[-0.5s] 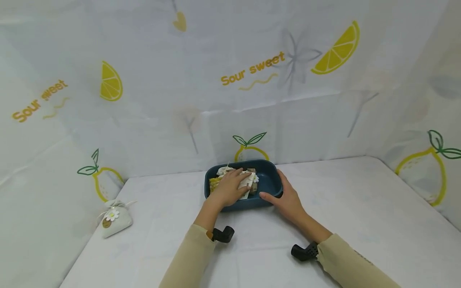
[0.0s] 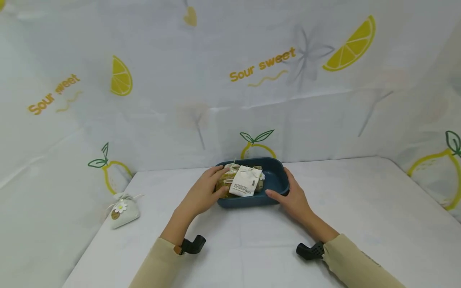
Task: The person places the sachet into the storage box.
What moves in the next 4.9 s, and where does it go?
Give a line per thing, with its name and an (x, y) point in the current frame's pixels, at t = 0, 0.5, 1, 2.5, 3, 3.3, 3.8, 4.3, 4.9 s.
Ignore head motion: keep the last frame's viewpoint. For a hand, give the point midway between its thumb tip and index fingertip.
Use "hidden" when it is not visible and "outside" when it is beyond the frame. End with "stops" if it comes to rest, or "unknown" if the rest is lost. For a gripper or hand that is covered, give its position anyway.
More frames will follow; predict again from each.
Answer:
white cloth sachet with daisy: (125, 211) (125, 211) hidden (129, 207) (142, 193) (157, 184) (195, 173) (232, 169) (263, 172)
left hand: (234, 178) (180, 185) (149, 190) (143, 206) (156, 190) (173, 181) (211, 169) (248, 168) (278, 172)

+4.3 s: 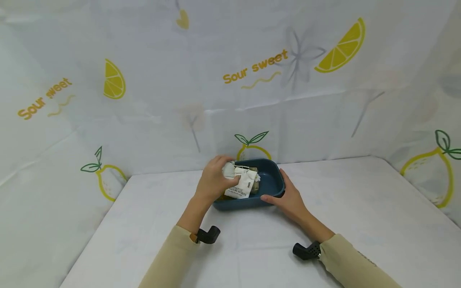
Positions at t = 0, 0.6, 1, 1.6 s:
white cloth sachet with daisy: (227, 171) (258, 174) (265, 180) hidden
left hand: (243, 169) (273, 173) (280, 181) unknown

